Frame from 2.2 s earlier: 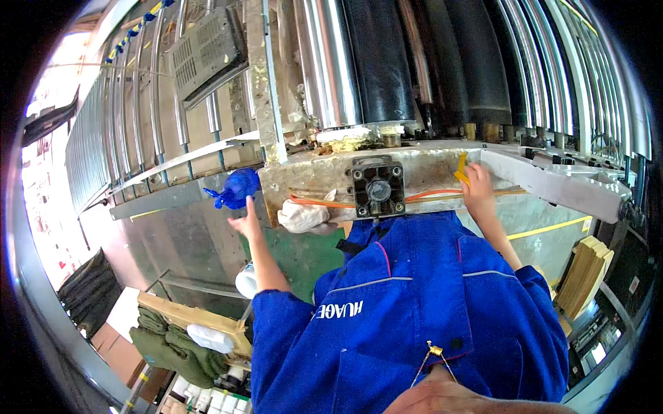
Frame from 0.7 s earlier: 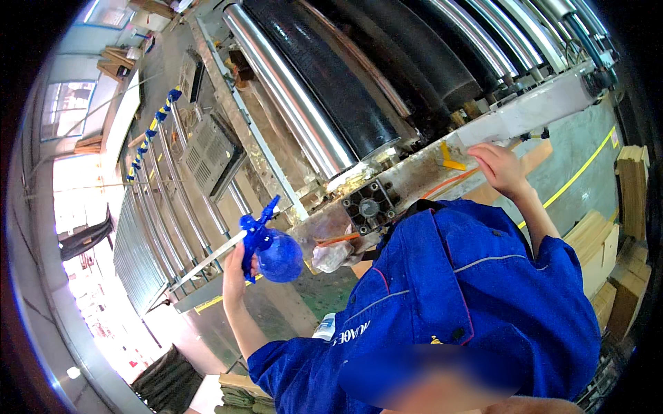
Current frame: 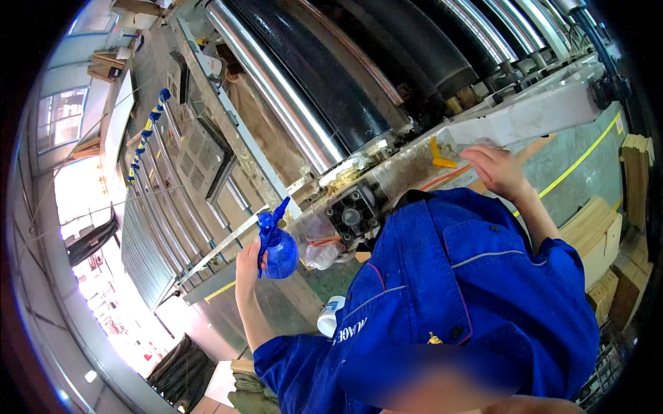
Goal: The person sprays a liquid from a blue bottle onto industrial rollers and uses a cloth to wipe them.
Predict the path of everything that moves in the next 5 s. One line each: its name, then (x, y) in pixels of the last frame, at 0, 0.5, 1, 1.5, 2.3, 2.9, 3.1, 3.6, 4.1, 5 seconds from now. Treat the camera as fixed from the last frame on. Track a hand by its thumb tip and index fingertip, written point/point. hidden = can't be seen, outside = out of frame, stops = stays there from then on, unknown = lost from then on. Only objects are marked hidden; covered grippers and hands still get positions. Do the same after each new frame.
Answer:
left hand: (256, 238)/(264, 255) (260, 232)/(269, 247) (270, 249)/(270, 250) (270, 251)/(271, 254) (268, 250)/(274, 257) (272, 251)/(275, 252) (268, 250)/(271, 253) (274, 251)/(278, 255) (270, 252)/(275, 259) (254, 245)/(273, 248)
right hand: (477, 164)/(468, 156) (420, 152)/(408, 141) (244, 262)/(239, 248) (236, 271)/(237, 263) (235, 275)/(240, 262) (217, 288)/(223, 276) (233, 277)/(236, 265) (215, 289)/(218, 277) (229, 276)/(238, 267) (269, 121)/(272, 131)

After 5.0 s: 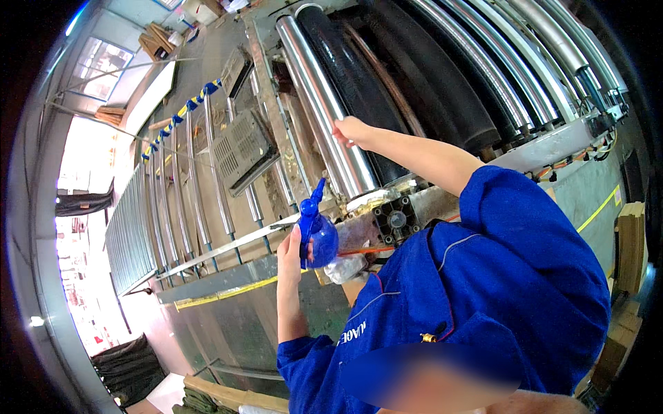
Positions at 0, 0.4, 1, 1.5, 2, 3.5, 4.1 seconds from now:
blue pump spray bottle: (318, 236) (334, 249) (328, 224) (345, 168) (409, 140) (437, 119) (432, 93)
left hand: (293, 226)/(308, 237) (302, 242)/(316, 253) (296, 187)/(310, 202) (312, 134)/(326, 145) (391, 116)/(405, 124) (326, 256)/(290, 257) (325, 249)/(303, 253)
right hand: (336, 123)/(334, 133) (341, 136)/(341, 138) (418, 139)/(419, 139) (425, 137)/(423, 140) (403, 134)/(418, 130) (446, 72)/(441, 94) (444, 42)/(437, 62)

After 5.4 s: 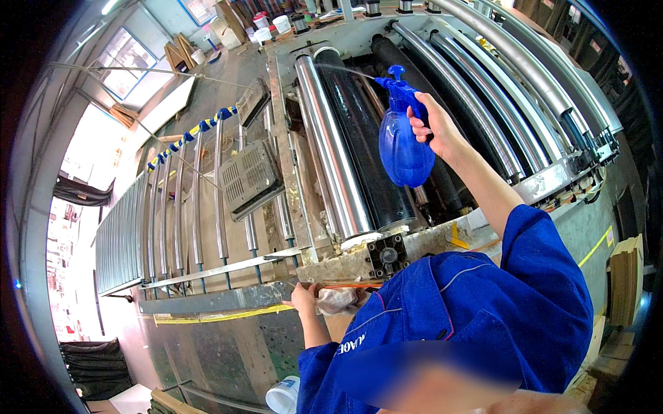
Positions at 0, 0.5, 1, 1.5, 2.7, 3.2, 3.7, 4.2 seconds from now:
blue pump spray bottle: (405, 139) (400, 133) (393, 122) hidden (412, 166) (425, 193) (454, 231) (475, 251)
right hand: (418, 95)/(413, 114) (412, 88)/(407, 107) (402, 76)/(397, 94) unknown

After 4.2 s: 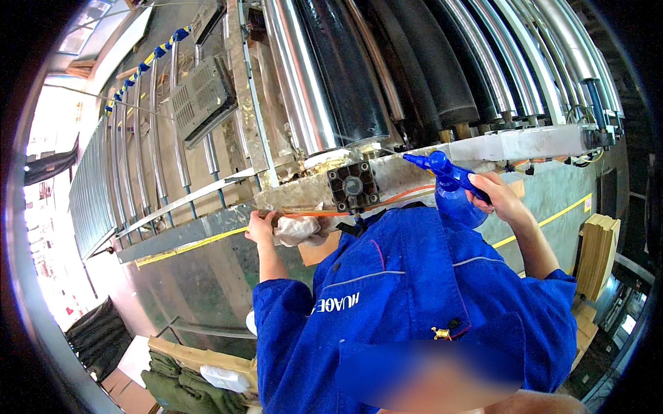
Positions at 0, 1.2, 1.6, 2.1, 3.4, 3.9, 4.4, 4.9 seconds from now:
blue pump spray bottle: (457, 196) (480, 199) (483, 206) (484, 208) (468, 183) (463, 178) (454, 169) (453, 174)
right hand: (472, 175)/(473, 198) (493, 185)/(492, 208) (500, 191)/(498, 213) (498, 192)/(496, 214) (488, 168)/(483, 190) (482, 162)/(478, 184) (468, 150)/(467, 172) (466, 153)/(467, 176)

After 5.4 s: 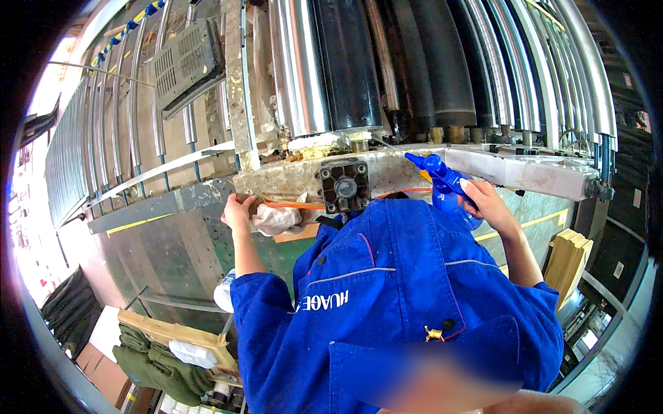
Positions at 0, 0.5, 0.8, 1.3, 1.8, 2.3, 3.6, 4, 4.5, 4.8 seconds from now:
blue pump spray bottle: (452, 197) (449, 197) (454, 197) (469, 209) (471, 213) (468, 202) (444, 186) (443, 179) (445, 173) (451, 159)
left hand: (253, 197)/(241, 198) (253, 198)/(240, 198) (254, 198)/(241, 198) (250, 199)/(235, 195) (240, 203)/(225, 201) (323, 116)/(325, 111) (375, 101)/(373, 96) (374, 103)/(371, 100) (374, 126)/(364, 123) (376, 82)/(374, 76)
right hand: (463, 182)/(463, 204) (459, 180)/(459, 202) (468, 182)/(467, 205) (478, 196)/(471, 215) (478, 202)/(468, 222) (474, 203)/(464, 218) (457, 197)/(453, 208) (459, 187)/(450, 199) (462, 178)/(448, 193) (471, 167)/(460, 175)

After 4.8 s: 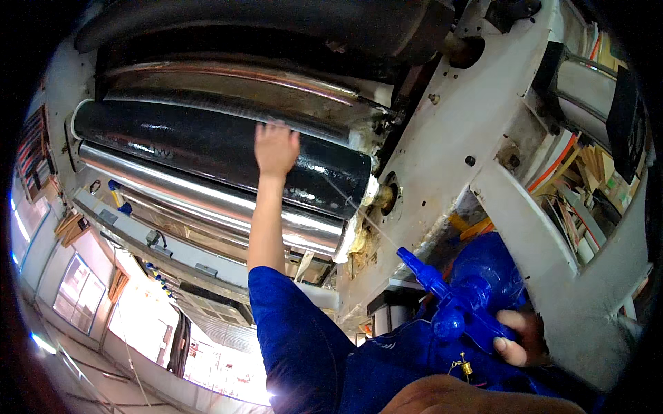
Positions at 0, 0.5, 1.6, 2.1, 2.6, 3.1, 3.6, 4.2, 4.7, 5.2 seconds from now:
blue pump spray bottle: (477, 285) (412, 302) (315, 241) (305, 251) (314, 245) (330, 213) (339, 205) (313, 232) (351, 244) (363, 223)
left hand: (298, 130)/(286, 124) (276, 149)/(239, 164) unknown
right hand: (493, 349)/(486, 340) (426, 373)/(449, 356) (350, 336)/(369, 314) (346, 346)/(366, 320) (345, 326)/(370, 310) (349, 250)/(373, 268) (349, 237)/(374, 257) (342, 311)/(365, 297) (341, 335)/(367, 319) (338, 327)/(367, 308)

